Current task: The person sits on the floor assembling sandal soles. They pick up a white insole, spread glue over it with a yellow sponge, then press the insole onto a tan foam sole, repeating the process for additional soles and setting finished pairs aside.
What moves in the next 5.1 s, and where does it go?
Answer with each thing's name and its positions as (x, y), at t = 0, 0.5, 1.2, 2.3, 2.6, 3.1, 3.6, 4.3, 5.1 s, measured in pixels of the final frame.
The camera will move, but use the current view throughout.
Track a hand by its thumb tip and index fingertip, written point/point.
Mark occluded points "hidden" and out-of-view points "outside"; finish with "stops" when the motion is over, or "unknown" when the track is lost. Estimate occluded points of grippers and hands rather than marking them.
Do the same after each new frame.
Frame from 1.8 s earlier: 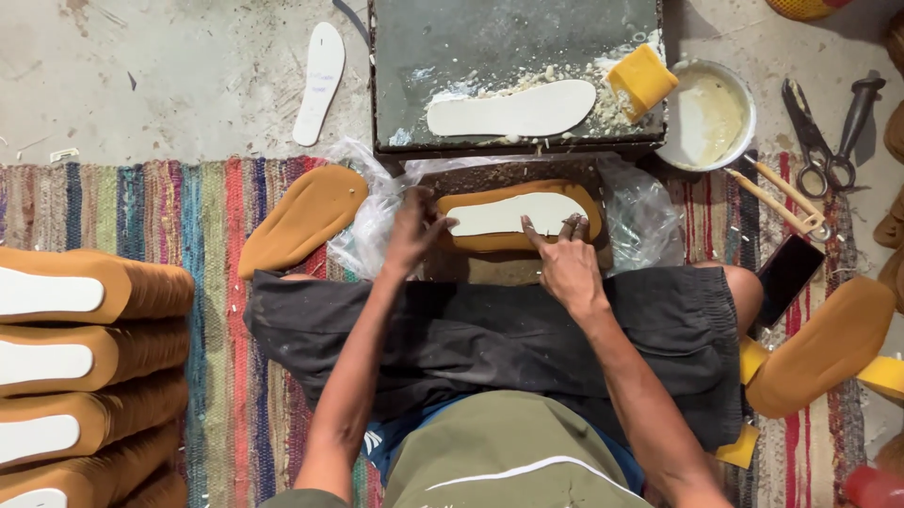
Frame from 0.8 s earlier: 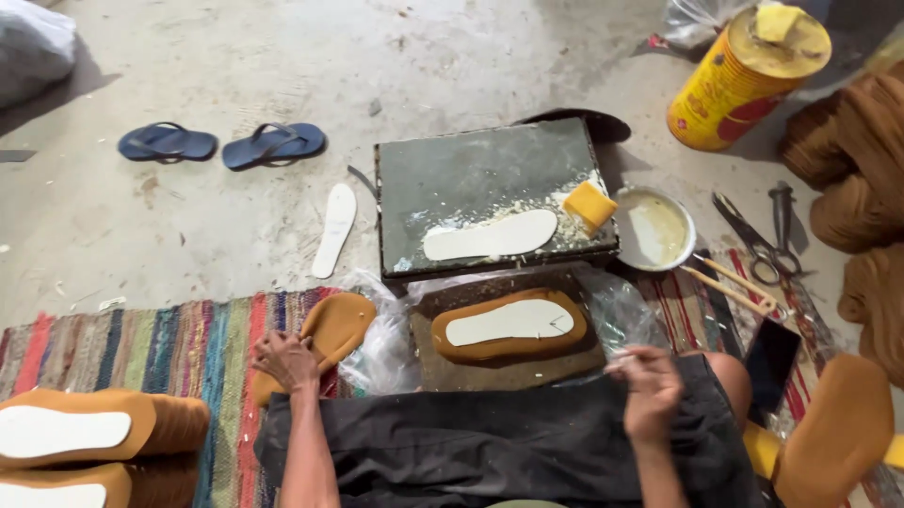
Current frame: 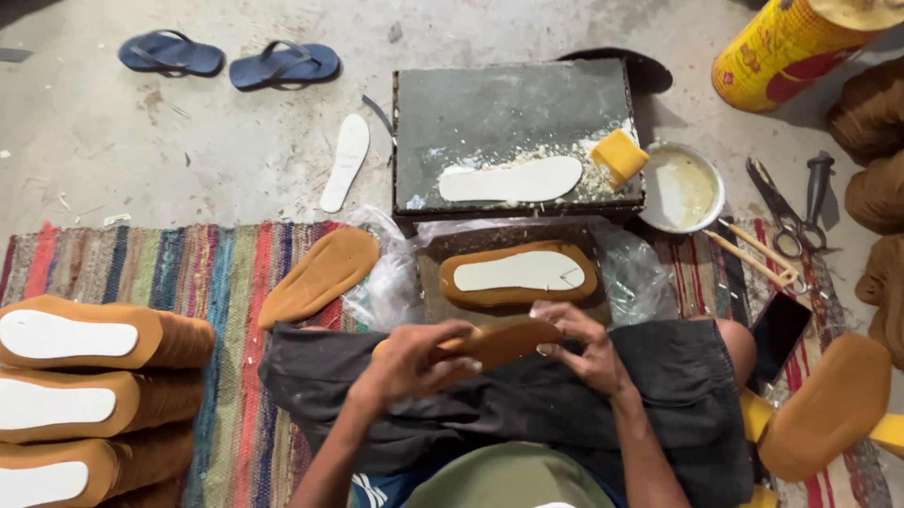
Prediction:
yellow sponge: (619, 155) (619, 155) (619, 155) (619, 155) (619, 155) (619, 155) (619, 155) (619, 155) (625, 134)
tan foam sole: (483, 346) (533, 255) (511, 252) (523, 261) stops
white insole: (346, 162) (346, 162) (346, 162) (346, 162) (346, 162) (346, 162) (343, 136) (538, 147) (555, 150)
left hand: (462, 365)/(475, 332) (451, 264)/(451, 246) (440, 263)/(433, 254) (340, 223)/(319, 206) (335, 227)/(314, 214) (323, 268)/(317, 253) (349, 197)/(338, 184) (451, 171)/(455, 148) (454, 190)/(457, 175)
right hand: (541, 347)/(543, 331) (585, 257)/(592, 254) (565, 263)/(586, 262) (659, 301)/(661, 288) (664, 298)/(663, 291) (657, 286)/(659, 278) (661, 290)/(659, 281) (655, 291)/(652, 283) (617, 162)/(629, 137)

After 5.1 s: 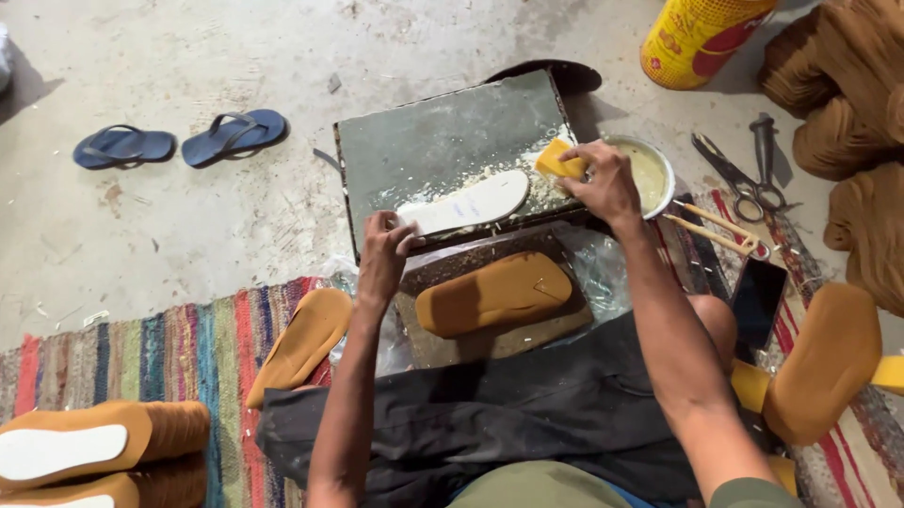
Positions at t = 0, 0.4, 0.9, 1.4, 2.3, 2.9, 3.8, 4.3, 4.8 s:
yellow sponge: (561, 159) (616, 202) (466, 204) (501, 170) (467, 203) (562, 167) (554, 171) stops
white insole: (463, 205) (470, 209) (459, 209) (459, 209) (460, 209) (468, 208) (472, 304) (491, 288) (489, 294)
left hand: (415, 239)/(415, 225) (402, 259)/(421, 235) (398, 256)/(415, 238) (424, 251)/(429, 250) (383, 250)/(408, 232) (396, 244)/(408, 219) (390, 320)/(386, 299) (419, 303)/(397, 280) (437, 308)/(418, 293)
right hand: (562, 184)/(568, 159) (634, 205)/(623, 192) (485, 216)/(472, 199) (508, 194)/(493, 179) (474, 231)/(454, 217) (562, 202)/(561, 174) (551, 295)/(554, 274) (555, 280)/(563, 255) (545, 292)/(541, 288)

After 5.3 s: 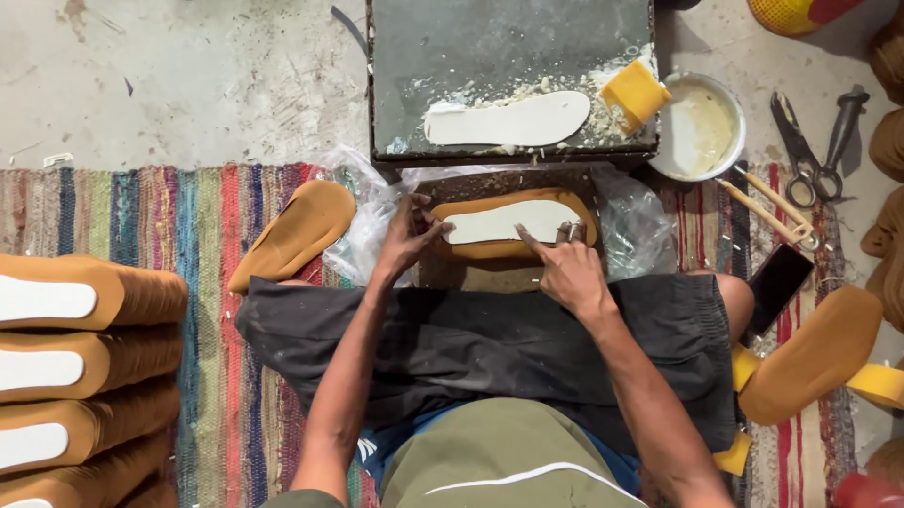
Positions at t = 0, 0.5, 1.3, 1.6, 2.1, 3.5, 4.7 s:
yellow sponge: (636, 92) (636, 92) (636, 92) (636, 92) (636, 92) (692, 105) (649, 130)
tan foam sole: (294, 234) (281, 238) (531, 277) (533, 241) (535, 225) (522, 237) (522, 237)
left hand: (449, 226)/(429, 203) (327, 197)/(311, 182) (442, 306)/(440, 278) (445, 244)/(442, 222) (438, 235)/(437, 217) (351, 251)/(343, 239) (350, 254)/(338, 246)
right hand: (555, 265)/(517, 221) (600, 260)/(601, 258) (580, 279)/(582, 263) (589, 233)/(594, 224) (592, 221)/(601, 206) (672, 136)/(697, 96) (631, 157)/(626, 128)

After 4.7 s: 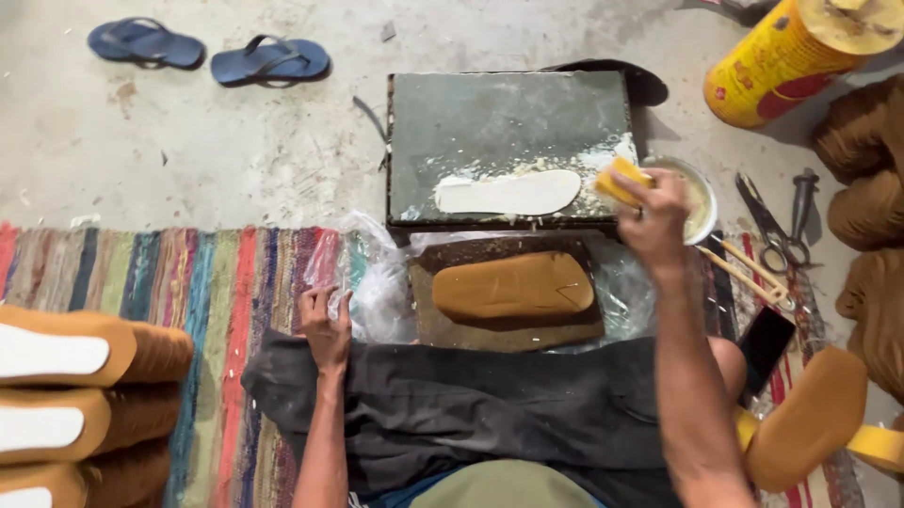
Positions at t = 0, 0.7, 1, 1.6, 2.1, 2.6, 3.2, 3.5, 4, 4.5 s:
yellow sponge: (621, 181) (566, 176) (614, 177) (471, 168) (512, 166) (466, 165) (512, 172) (492, 179) (471, 138) (605, 149)
left hand: (347, 297)/(336, 289) (342, 289)/(334, 284) (340, 287)/(332, 284) (338, 286)/(329, 280) (339, 289)/(326, 281) (339, 286)/(328, 276) (320, 284)/(321, 274) (324, 285)/(318, 276) (333, 286)/(320, 276) (435, 207)/(422, 172)
right hand: (607, 206)/(601, 181) (570, 190)/(560, 171) (604, 199)/(594, 175) (469, 186)/(468, 160) (520, 183)/(498, 167) (482, 180)/(462, 166) (533, 177)/(515, 163) (510, 195)/(479, 180) (473, 164)/(454, 150) (601, 163)/(605, 141)

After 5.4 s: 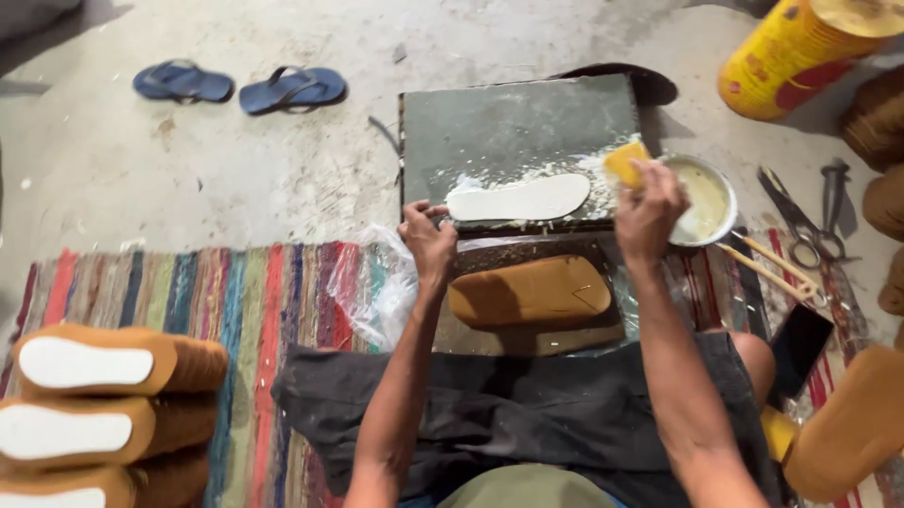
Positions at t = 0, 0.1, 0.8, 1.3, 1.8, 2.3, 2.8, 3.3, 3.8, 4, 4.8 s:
white insole: (518, 199) (518, 199) (518, 199) (522, 195) (533, 186) (528, 183) (555, 161) (563, 151) (557, 147) (553, 170) (529, 198)
left hand: (442, 224)/(425, 203) (437, 223)/(425, 198) (480, 158)/(478, 151) (439, 205)/(441, 173) (485, 157)/(477, 153) (475, 155)/(473, 152) (530, 104)/(508, 117) (524, 98)/(509, 102) (510, 111)/(494, 116) (478, 158)/(474, 160) (449, 215)/(450, 212)
right hand: (614, 182)/(625, 163) (615, 181)/(630, 157) (535, 270)/(542, 242) (516, 307)/(516, 283) (504, 293)/(506, 267) (474, 204)/(481, 205) (487, 207)/(491, 167) (516, 188)/(539, 151) (544, 212)/(571, 170) (558, 224)/(568, 202) (576, 168)/(575, 175)

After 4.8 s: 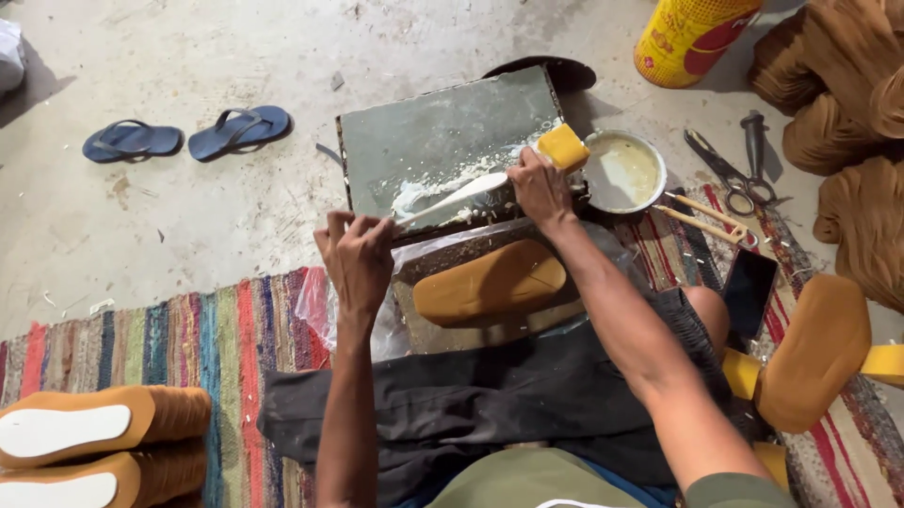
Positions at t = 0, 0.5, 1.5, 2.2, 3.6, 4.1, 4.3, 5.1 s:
white insole: (455, 198) (356, 213) (473, 263) (486, 284) (490, 293) (490, 292) (497, 295) (497, 295)
left hand: (391, 225)/(393, 223) (319, 264)/(315, 250) (386, 307)/(382, 284) (418, 300)/(399, 280) (434, 310)/(416, 298) (436, 310)/(416, 290) (446, 323)/(444, 289) (386, 345)/(372, 359)
right hand: (514, 167)/(514, 174) (485, 177)/(490, 158) (548, 255)/(558, 230) (555, 270)/(560, 255) (534, 326)/(493, 296) (534, 328)/(496, 297) (533, 330)/(500, 297) (823, 352)/(843, 371)

